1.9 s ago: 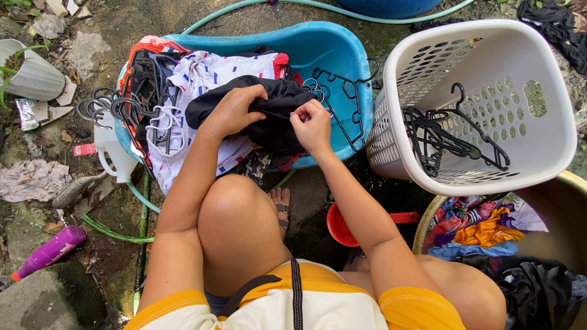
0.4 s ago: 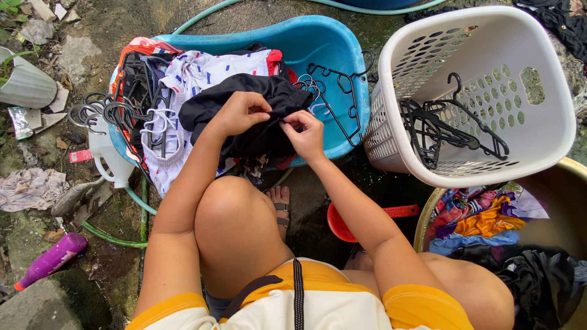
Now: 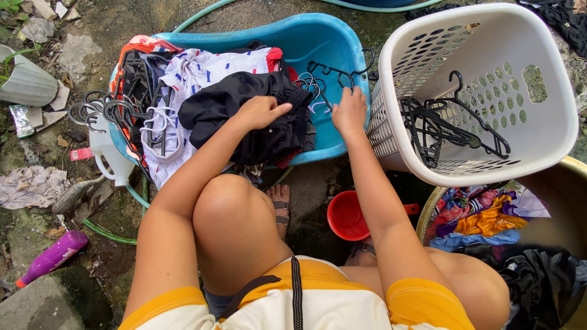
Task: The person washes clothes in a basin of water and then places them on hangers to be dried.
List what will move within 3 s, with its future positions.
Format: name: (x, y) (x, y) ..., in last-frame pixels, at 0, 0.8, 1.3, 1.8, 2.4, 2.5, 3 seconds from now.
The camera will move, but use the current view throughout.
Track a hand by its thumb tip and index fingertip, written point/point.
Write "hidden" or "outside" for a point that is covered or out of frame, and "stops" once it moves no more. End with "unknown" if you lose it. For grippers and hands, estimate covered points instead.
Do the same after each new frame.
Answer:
black shorts: (240, 115) (239, 108) (239, 108) (248, 119) (253, 119) (261, 121) (259, 81)
thin black plastic hanger: (336, 87) (298, 83) (306, 81) (331, 86) (354, 72) (376, 64) (313, 64)
left hand: (290, 112)/(272, 114) (256, 155)/(252, 138) (259, 131)/(262, 123) (287, 110)/(276, 101) (275, 93)/(274, 85) (279, 86)/(281, 74) (245, 24)/(252, 18)
right hand: (336, 107)/(344, 92) (289, 125)/(297, 128) (281, 136)/(293, 137) (313, 105)/(337, 81) (348, 89)/(350, 77) (359, 88)/(364, 76) (318, 95)/(318, 85)

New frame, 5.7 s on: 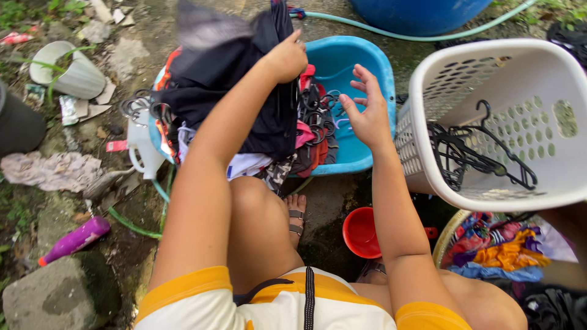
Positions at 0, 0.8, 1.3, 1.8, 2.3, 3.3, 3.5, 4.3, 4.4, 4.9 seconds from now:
black shorts: (229, 82) (193, 42) (210, 100) (210, 119) stops
light blue underwear: (495, 272) (495, 272) (495, 272) (495, 272) (495, 272) (508, 308) outside (547, 315) (539, 315) (529, 305)
left hand: (299, 67)/(295, 64) (148, 8)/outside (282, 116)/(282, 108) (338, 210)/(336, 196) (435, 269)/(437, 264) (450, 276)/(457, 273) (489, 297)/(517, 276) (523, 312)/(534, 296) (526, 299)/(532, 294) (556, 320)/(550, 313)
right hand: (341, 97)/(357, 66) (323, 118)/(324, 101) (315, 126)/(314, 105) (503, 176)/(504, 157) (465, 302)/(499, 307) (510, 311)/(521, 306) outside (581, 320)/(577, 317) (568, 310)/(567, 313) (541, 302)/(530, 291)

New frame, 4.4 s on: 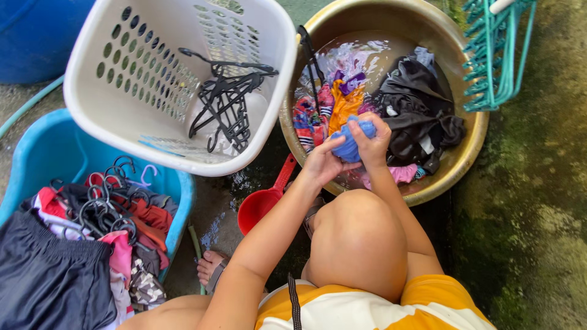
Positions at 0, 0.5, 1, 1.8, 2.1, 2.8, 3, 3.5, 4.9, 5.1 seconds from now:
light blue underwear: (353, 139) (350, 136) (269, 146) outside outside outside outside (10, 184) outside outside
wide black plastic hanger: hidden hidden hidden (215, 99) (207, 98) (168, 34) (202, 50) (194, 6) (85, 25) outside
left hand: (338, 140)/(341, 131) (355, 135)/(349, 135) (347, 182)/(351, 175) outside outside outside outside outside outside outside
right hand: (353, 121)/(357, 122) (360, 120)/(350, 122) (352, 113)/(336, 112) (240, 93)/(237, 84) (226, 99)/(221, 94) (215, 2)/outside (234, 8)/(221, 9) outside/(284, 11) (131, 59)/(132, 50) (15, 126)/(13, 116)

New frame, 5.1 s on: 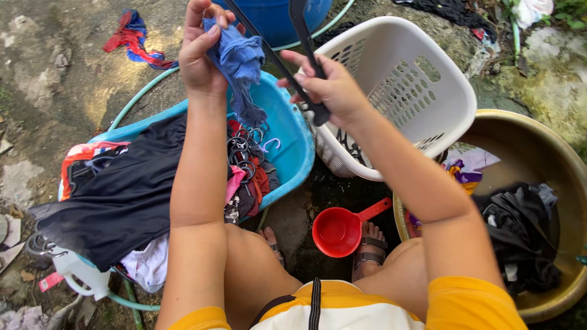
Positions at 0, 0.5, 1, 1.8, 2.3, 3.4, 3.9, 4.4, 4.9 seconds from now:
light blue underwear: (238, 69) (258, 93) (252, 80) (242, 117) (253, 90) (214, 82) (210, 94) (213, 96) (208, 113)
wide black plastic hanger: (289, 32) (281, 20) (297, 16) (234, 36) (282, 21) (253, 27) (253, 44) (278, 58) (223, 72)
left hand: (218, 34)/(208, 4) (247, 86)/(251, 63) (189, 59)/(193, 62) (200, 94)/(206, 84) (199, 90)/(204, 84) (160, 83)/(163, 40) (162, 86)/(177, 43) (163, 85)/(181, 45) (119, 77)/(134, 54)
right hand: (300, 75)/(306, 69) (274, 64)/(284, 64) (288, 57)/(299, 56) (243, 100)/(258, 93) (260, 61)/(286, 63) (255, 85)/(266, 86) (244, 91)/(242, 75) (233, 88)/(225, 81) (239, 100)/(233, 97)

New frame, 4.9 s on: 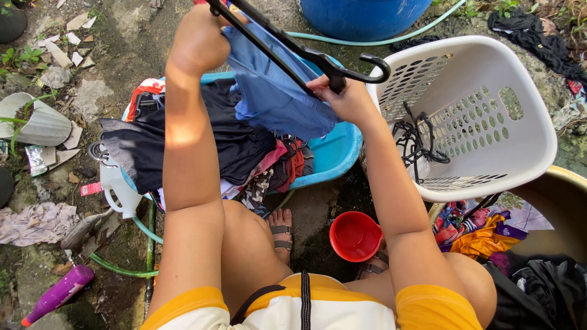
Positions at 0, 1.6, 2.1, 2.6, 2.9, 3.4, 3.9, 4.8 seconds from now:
light blue underwear: (273, 92) (212, 103) (198, 96) (231, 127) stops
wide black plastic hanger: (307, 57) (202, 31) (236, 45) (256, 99) (264, 122) stops
orange and purple garment: (484, 237) (484, 237) (484, 237) (484, 237) (484, 237) (484, 237) (537, 276) (553, 286)
right hand: (318, 89)/(313, 85) (232, 66)/(226, 59) (238, 46)/(231, 30) (352, 175)/(325, 170) (567, 230)/(571, 222) (478, 292)/(492, 291) (551, 288)/(554, 286) (455, 309)/(467, 307)

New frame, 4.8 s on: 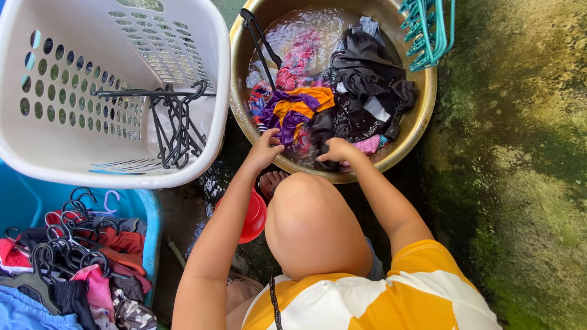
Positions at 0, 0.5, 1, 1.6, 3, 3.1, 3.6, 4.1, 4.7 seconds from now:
black garment with white label: (371, 81) (371, 74) (354, 83) (393, 45) (320, 81) (318, 87) (312, 106) (317, 103) (295, 121)
left hand: (283, 147)/(278, 128) (278, 152)/(279, 142) (292, 145)/(281, 118) (288, 68)/(291, 61) (289, 79)/(300, 70) (286, 89)/(296, 78) (251, 117)/(295, 101) (310, 120)/(315, 80) (303, 158)/(328, 148)
right hand: (319, 163)/(325, 148) (344, 110)/(367, 82) (364, 76)/(367, 66) (476, 62)/(494, 20) (358, 90)/(335, 77) (363, 87)/(344, 70) (347, 89)/(342, 71) (334, 80)/(314, 77) (300, 114)/(293, 109)

